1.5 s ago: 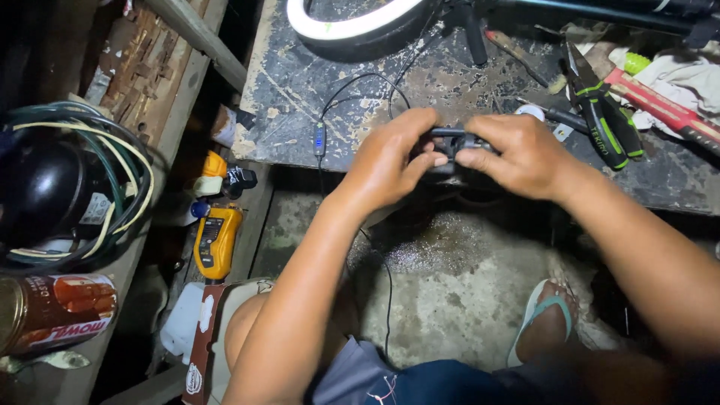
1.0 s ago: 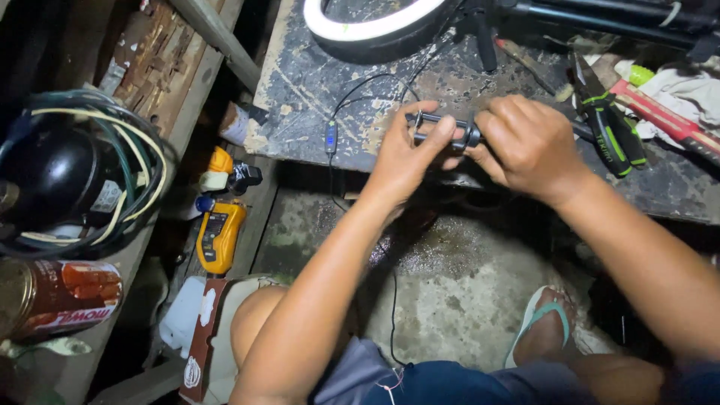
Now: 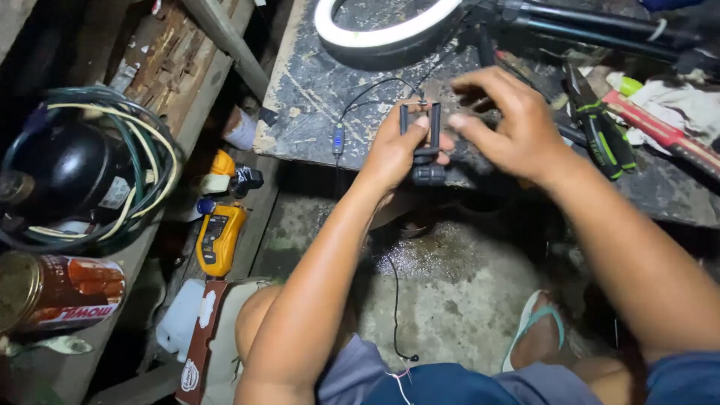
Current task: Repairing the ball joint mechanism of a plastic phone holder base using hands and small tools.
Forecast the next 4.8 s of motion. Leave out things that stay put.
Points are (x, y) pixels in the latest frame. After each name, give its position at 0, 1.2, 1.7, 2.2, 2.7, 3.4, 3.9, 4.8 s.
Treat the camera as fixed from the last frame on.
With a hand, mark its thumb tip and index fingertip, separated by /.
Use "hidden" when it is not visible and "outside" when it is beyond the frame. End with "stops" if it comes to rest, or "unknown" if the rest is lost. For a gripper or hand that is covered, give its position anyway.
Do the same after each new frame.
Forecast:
black plastic phone holder with ball joint: (423, 144) (432, 148) (442, 141) (477, 132) (464, 148) (458, 144) (456, 151) (465, 143)
left hand: (429, 119)/(433, 109) (440, 126)/(443, 131) (416, 106)/(445, 108) unknown
right hand: (455, 119)/(452, 88) (442, 110)/(435, 88) (455, 174)/(457, 131) (493, 140)/(486, 150) (490, 156)/(487, 130) (474, 145)/(468, 128) (478, 159)/(476, 132) (488, 153)/(490, 127)

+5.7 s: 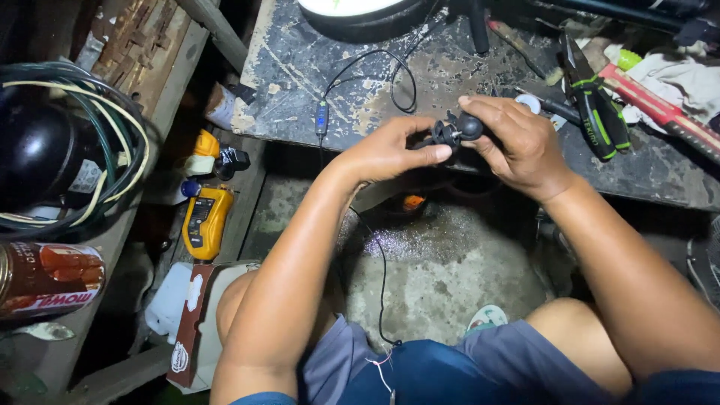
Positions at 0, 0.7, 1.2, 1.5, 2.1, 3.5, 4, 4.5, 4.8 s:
black plastic phone holder with ball joint: (449, 130) (448, 128) (450, 129) (450, 130) (451, 131) (461, 129) (468, 134) (455, 122) (458, 115)
left hand: (452, 157)/(452, 144) (449, 154)/(447, 104) (446, 156)/(448, 107) (446, 156)/(450, 107) (446, 154)/(448, 103) (452, 153)/(461, 102) (476, 155)/(474, 100) (471, 138)/(454, 103) (474, 127)/(458, 105)
right hand: (465, 134)/(463, 107) (463, 135)/(468, 113) (462, 138)/(467, 116) (463, 138)/(468, 118) (465, 141)/(475, 121) (473, 139)/(485, 116) (473, 140)/(482, 114) (568, 105)/(577, 93) (574, 121)/(596, 107)

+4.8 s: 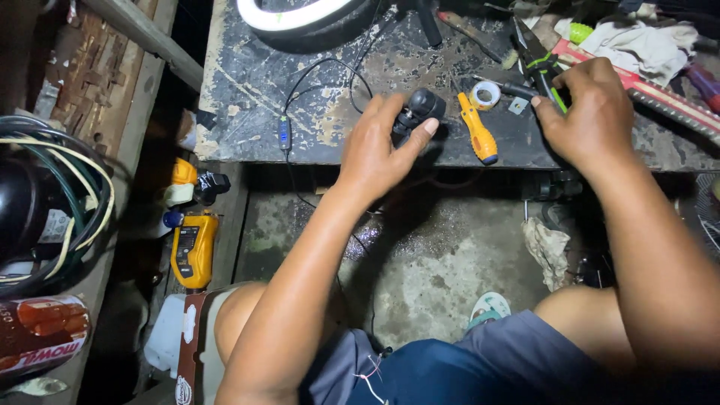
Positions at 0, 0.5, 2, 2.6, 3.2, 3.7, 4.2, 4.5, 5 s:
black plastic phone holder with ball joint: (416, 114) (414, 109) (421, 119) (423, 120) (427, 120) (436, 118) (429, 119) (419, 134) (411, 119)
red-handled claw hammer: (639, 90) (639, 90) (613, 43) (573, 60) (504, 109) (522, 103) (525, 97) (497, 111) (576, 66)
left hand: (433, 124)/(416, 104) (425, 119)/(415, 100) (439, 126)/(422, 107) (438, 127)/(418, 109) (447, 129)/(416, 118) (444, 128)/(416, 120) (441, 132)/(413, 120) (440, 140)/(408, 131) (426, 126)/(408, 111)
right hand: (539, 102)/(558, 85) (589, 76)/(599, 67) (595, 70)/(592, 54) (559, 74)/(591, 24) (506, 135)/(506, 109) (598, 121)/(576, 103) (533, 132)/(537, 112) (504, 135)/(511, 108) (566, 71)/(567, 46)

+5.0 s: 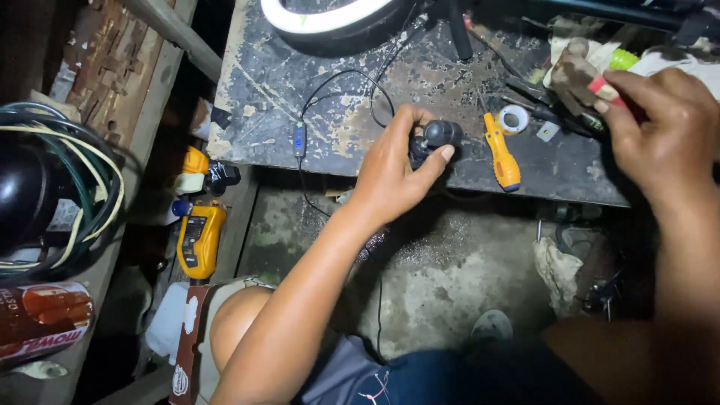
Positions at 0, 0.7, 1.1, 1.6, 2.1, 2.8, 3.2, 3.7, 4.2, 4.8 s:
black plastic phone holder with ball joint: (434, 141) (430, 121) (427, 123) (424, 125) (433, 126) (444, 129) (450, 135) (446, 138) stops
red-handled claw hammer: (619, 99) (648, 96) (639, 102) stops
yellow screwdriver: (499, 149) (499, 149) (471, 118) (462, 109) stops
left hand: (449, 150)/(432, 131) (439, 123)/(438, 114) (433, 119)/(430, 112) (420, 120)/(427, 115) (430, 128)/(437, 109) (438, 139)/(445, 114) (459, 168)/(441, 117) (452, 170)/(435, 99) (447, 173)/(439, 96) (443, 174)/(441, 99)
right hand: (604, 98)/(608, 71) (580, 92)/(586, 72) (473, 143)/(470, 124) (471, 127)/(472, 104) (439, 140)/(434, 127) (459, 137)/(467, 114) (473, 140)/(480, 113) (470, 147)/(473, 123) (464, 147)/(465, 119) (460, 149)/(462, 119)

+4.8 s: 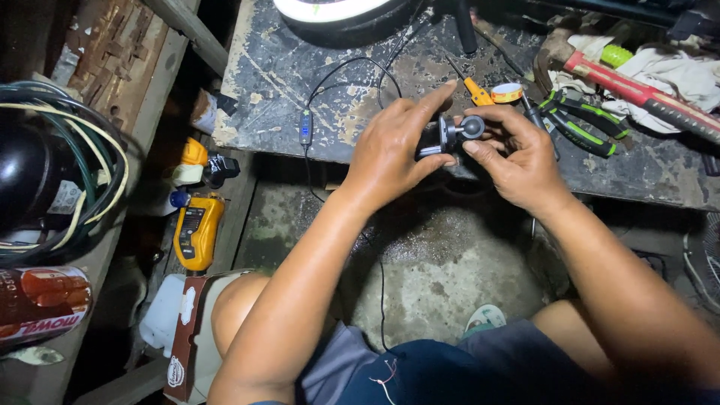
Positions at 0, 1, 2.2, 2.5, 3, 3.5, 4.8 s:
left hand: (448, 164)/(449, 90) (453, 161)/(464, 113) (455, 158)/(455, 134) (456, 157)/(454, 133) (443, 171)/(450, 109) (435, 164)/(444, 116) (431, 163)/(436, 110)
right hand: (464, 140)/(467, 111) (462, 147)/(467, 120) (446, 163)/(460, 129) (450, 156)/(464, 130) (455, 148)/(474, 122) (452, 151)/(464, 125) (443, 154)/(449, 127)

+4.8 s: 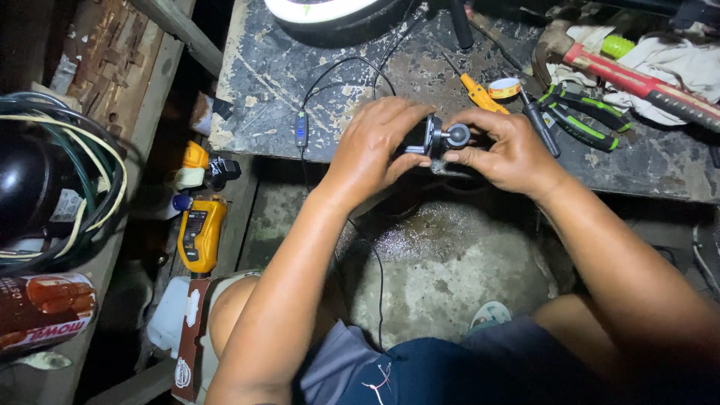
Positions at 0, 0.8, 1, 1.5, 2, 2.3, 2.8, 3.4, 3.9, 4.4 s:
black plastic phone holder with ball joint: (435, 138) (440, 111) (432, 130) (423, 133) (422, 138) (429, 119) (417, 117) (406, 98) (383, 102) (368, 95)
left hand: (428, 161)/(432, 107) (402, 102)/(400, 82) (404, 105)/(399, 99) (409, 109)/(403, 104) (398, 100)/(392, 86) (409, 111)/(425, 120) (396, 93)/(411, 115) (405, 98)/(413, 108) (380, 97)/(389, 99) (365, 86)/(376, 93)
right hand: (440, 152)/(446, 124) (444, 136)/(458, 96) (420, 158)/(432, 111) (407, 163)/(430, 147) (408, 158)/(429, 143) (416, 148)/(433, 119) (426, 88)/(426, 57) (417, 74)/(420, 58) unknown

